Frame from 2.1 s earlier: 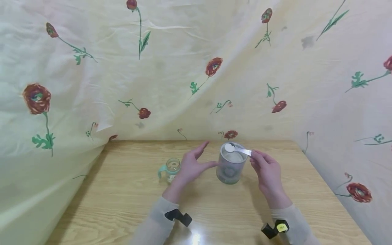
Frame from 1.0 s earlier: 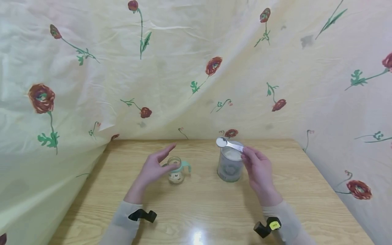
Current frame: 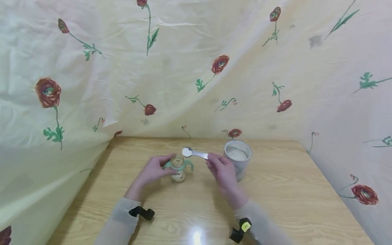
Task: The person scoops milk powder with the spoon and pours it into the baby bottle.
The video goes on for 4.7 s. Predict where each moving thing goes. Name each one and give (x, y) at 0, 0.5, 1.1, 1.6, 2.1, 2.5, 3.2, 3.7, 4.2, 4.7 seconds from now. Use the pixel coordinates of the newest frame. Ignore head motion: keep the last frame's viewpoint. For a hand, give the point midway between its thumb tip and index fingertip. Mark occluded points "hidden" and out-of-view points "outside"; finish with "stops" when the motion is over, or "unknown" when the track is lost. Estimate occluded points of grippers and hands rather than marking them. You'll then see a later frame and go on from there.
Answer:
small metal measuring spoon: (195, 154) (188, 157) (187, 158) (185, 162) stops
right hand: (215, 155) (207, 158) (205, 159) (199, 164) (197, 168) (196, 169) (200, 165) (197, 168) stops

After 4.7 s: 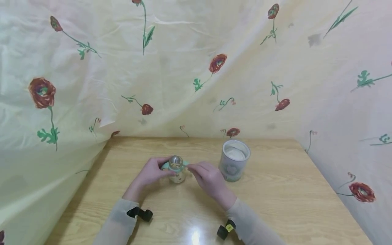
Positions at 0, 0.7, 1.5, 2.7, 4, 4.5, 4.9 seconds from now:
small metal measuring spoon: (182, 164) (183, 163) (185, 160) (206, 144) (235, 143) (240, 146) (243, 147)
left hand: (182, 165) (182, 165) (182, 165) (182, 155) (211, 149) (226, 150) (235, 151)
right hand: (195, 168) (196, 167) (201, 161) (225, 148) (255, 144) (259, 146) (257, 148)

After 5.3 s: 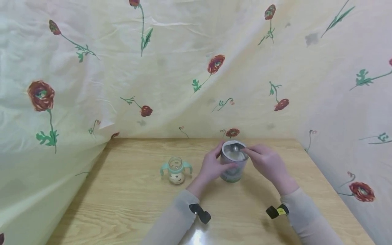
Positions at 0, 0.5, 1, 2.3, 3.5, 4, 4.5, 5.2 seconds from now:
right hand: (254, 151) (254, 154) (254, 154) (254, 149) (263, 151) stops

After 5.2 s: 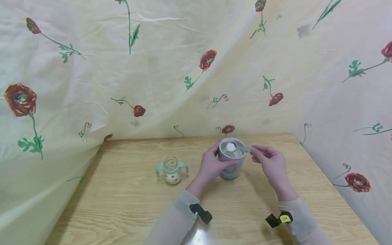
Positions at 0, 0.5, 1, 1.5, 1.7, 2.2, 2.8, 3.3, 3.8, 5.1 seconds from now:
small metal measuring spoon: (239, 148) (240, 148) (240, 149) (240, 149) (241, 148) (241, 147) (235, 145) (225, 144) (207, 149) (181, 159)
left hand: (239, 150) (239, 150) (238, 150) (236, 149) (235, 148) (230, 148) (217, 144) (190, 147) (173, 155) (177, 167)
right hand: (259, 147) (259, 148) (258, 148) (258, 147) (259, 147) (259, 147) (255, 146) (246, 145) (226, 149) (199, 158)

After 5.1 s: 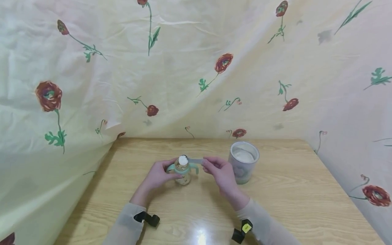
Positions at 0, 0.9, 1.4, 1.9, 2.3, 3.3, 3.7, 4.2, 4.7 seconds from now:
small metal measuring spoon: (192, 161) (188, 166) (188, 168) (188, 168) (188, 167) (189, 166) (190, 165) (194, 164) (199, 158)
right hand: (210, 161) (201, 170) (200, 172) (200, 175) (201, 173) (203, 169) (205, 169) (209, 166) (216, 161)

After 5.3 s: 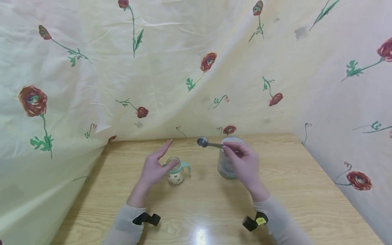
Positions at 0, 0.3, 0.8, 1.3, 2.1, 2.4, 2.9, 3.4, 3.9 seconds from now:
small metal measuring spoon: (211, 144) (226, 140) (242, 139) (239, 144) (240, 153) (240, 153) (237, 154) (235, 152) (240, 150)
left hand: (182, 151) (192, 149) (217, 148) (230, 148) (239, 149) stops
right hand: (230, 147) (246, 142) (261, 138) (250, 147) (252, 151) (251, 152) (243, 153) (244, 147) (256, 145)

